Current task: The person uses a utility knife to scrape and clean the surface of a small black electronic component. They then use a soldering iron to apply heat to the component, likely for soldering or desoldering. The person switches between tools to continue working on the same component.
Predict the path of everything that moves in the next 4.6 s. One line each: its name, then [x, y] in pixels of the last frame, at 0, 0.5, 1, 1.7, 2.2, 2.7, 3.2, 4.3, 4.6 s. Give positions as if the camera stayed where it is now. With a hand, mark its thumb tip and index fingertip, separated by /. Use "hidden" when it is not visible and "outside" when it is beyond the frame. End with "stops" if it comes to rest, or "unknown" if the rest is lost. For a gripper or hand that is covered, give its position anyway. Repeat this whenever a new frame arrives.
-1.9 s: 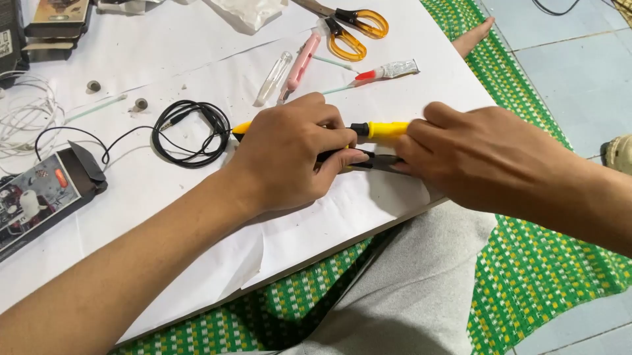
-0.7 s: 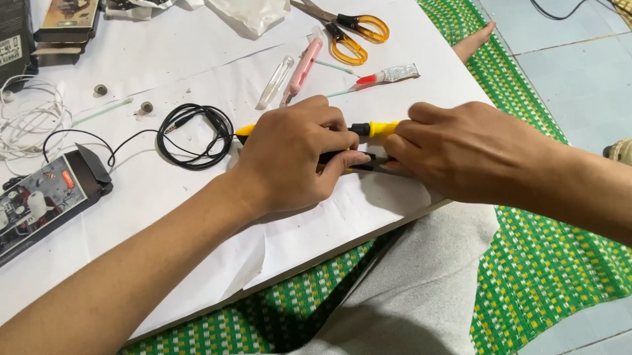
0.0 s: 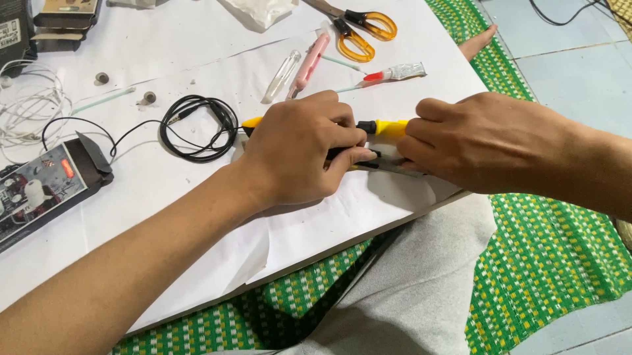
yellow and black utility knife: [333, 153] [337, 155] [339, 155] [340, 158] [339, 157] [338, 158] [338, 162] [171, 178] [195, 192]
small black wired earbud: hidden hidden hidden hidden hidden hidden hidden [393, 144] [381, 159]
left hand: [365, 147]/[353, 152] [362, 149]/[357, 152] [362, 150]/[359, 153] [364, 154]/[361, 156] [357, 154]/[359, 156] [363, 157]/[364, 156] [364, 158]/[358, 162] [203, 164]/[201, 157] [222, 179]/[230, 152]
right hand: [432, 162]/[425, 148] [404, 166]/[414, 151] [396, 169]/[409, 155] [397, 175]/[417, 168] [379, 167]/[409, 164] [385, 177]/[408, 168] [421, 188]/[435, 178] [385, 159]/[379, 149] [374, 171]/[373, 163]

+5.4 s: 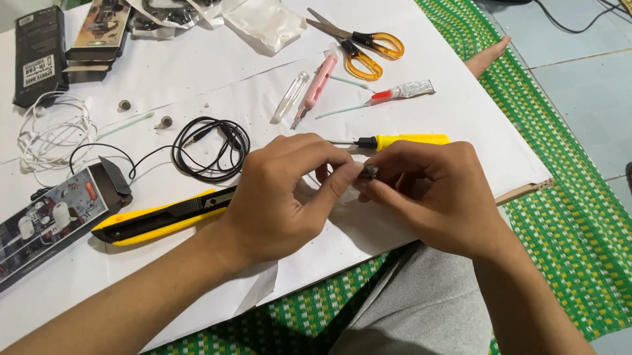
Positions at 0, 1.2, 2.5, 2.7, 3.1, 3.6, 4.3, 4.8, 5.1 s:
small black wired earbud: [367, 173] [345, 185] [351, 178] [352, 180] [343, 178] [350, 174] [351, 172] [340, 174] [340, 174]
left hand: [350, 173]/[348, 175] [335, 167]/[329, 188] [346, 166]/[336, 178] [346, 165]/[337, 182] [339, 163]/[332, 178] [341, 164]/[335, 173] [343, 163]/[335, 172] [337, 153]/[333, 180] [335, 154]/[330, 183]
right hand: [369, 191]/[362, 176] [369, 192]/[352, 179] [356, 204]/[346, 178] [352, 204]/[343, 182] [360, 187]/[346, 179] [362, 191]/[352, 169] [366, 179]/[355, 172] [361, 187]/[348, 163] [361, 184]/[348, 160]

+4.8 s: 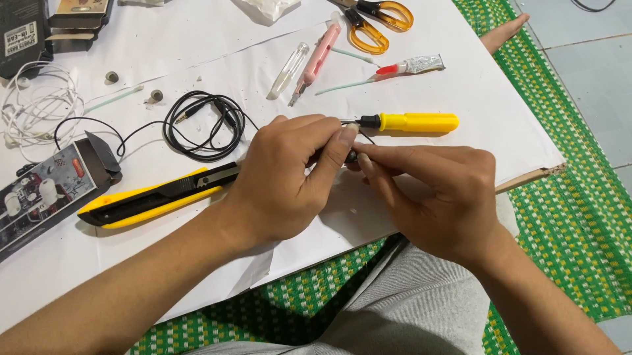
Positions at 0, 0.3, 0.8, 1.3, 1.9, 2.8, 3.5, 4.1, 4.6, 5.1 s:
yellow and black utility knife: [178, 188] [178, 188] [178, 188] [178, 188] [194, 249] [477, 177] [385, 137] [392, 142] [450, 115] [486, 57]
small black wired earbud: [352, 156] [351, 156] [330, 134] [287, 102] [272, 112] [316, 150] [337, 166] [348, 163] [345, 160] [338, 144]
left hand: [350, 133]/[343, 162] [348, 134]/[341, 166] [324, 113]/[309, 153] [276, 82]/[276, 138] [267, 89]/[261, 144] [311, 131]/[302, 175] [334, 145]/[321, 200] [345, 175]/[359, 155] [345, 170]/[344, 153] [345, 155]/[338, 140]
right hand: [372, 170]/[361, 145] [373, 167]/[361, 142] [410, 125]/[412, 105] [287, 273]/[276, 245] [217, 252]/[210, 218] [457, 213]/[498, 151] [351, 152]/[346, 130] [362, 150]/[364, 124] [429, 74]/[414, 75] [453, 63]/[482, 93]

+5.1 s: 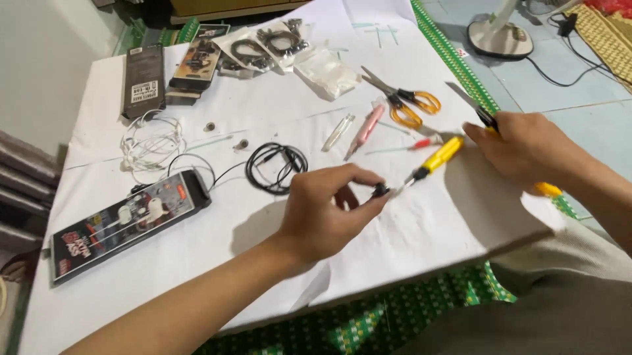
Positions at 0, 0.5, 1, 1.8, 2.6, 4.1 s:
yellow and black utility knife: [499, 130] [475, 144] [443, 162] [417, 193] [410, 184] [407, 186]
small black wired earbud: [380, 189] [366, 149] [358, 140] [357, 144] [351, 148] [362, 159]
left hand: [385, 199]/[381, 187] [366, 157]/[362, 146] [366, 148]/[357, 139] [362, 151]/[354, 145] [354, 154]/[348, 151] [353, 162]/[352, 165]
right hand: [470, 132]/[495, 159] [452, 119]/[456, 118] [426, 161]/[422, 167] [404, 196]/[390, 205] [395, 198]/[402, 218] [394, 205]/[411, 211]

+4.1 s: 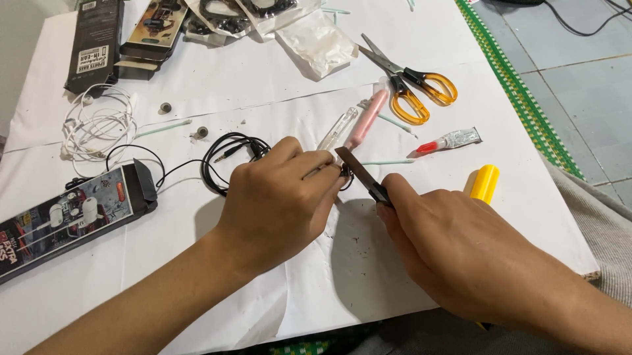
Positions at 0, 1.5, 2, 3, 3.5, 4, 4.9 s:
yellow and black utility knife: [395, 209] [412, 173] [393, 167] [394, 163] [402, 273] [371, 269] [371, 268]
small black wired earbud: [344, 171] [380, 169] [373, 176] [367, 173] [351, 162] stops
left hand: [332, 174]/[331, 177] [370, 179]/[377, 164] [366, 165]/[355, 186] [361, 162]/[352, 184] [337, 154]/[336, 171] [339, 147]/[337, 160] [345, 155]/[340, 161]
right hand: [381, 224]/[401, 232] [382, 202]/[380, 188] [372, 195]/[379, 190] [368, 195]/[378, 188] [395, 277]/[369, 250] [371, 241]/[339, 251] [366, 231]/[333, 243]

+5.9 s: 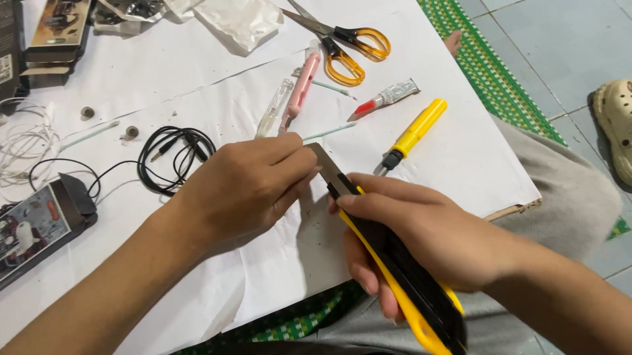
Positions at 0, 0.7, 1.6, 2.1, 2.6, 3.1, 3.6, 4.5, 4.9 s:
yellow and black utility knife: [390, 251] [387, 254] [389, 280] [370, 267] [373, 268] [371, 264] [372, 266] [364, 271] [370, 270]
left hand: [306, 175]/[303, 173] [311, 168]/[298, 170] [314, 170]/[301, 178] [315, 179]/[312, 175] [313, 175]/[305, 178] [313, 178]/[306, 181] stops
right hand: [353, 201]/[329, 225] [344, 219]/[348, 231] [403, 312]/[392, 272] [377, 256]/[367, 219] [377, 273]/[366, 238] [369, 273]/[357, 239] [356, 271]/[343, 242] [360, 282]/[337, 247] [370, 280]/[350, 245]

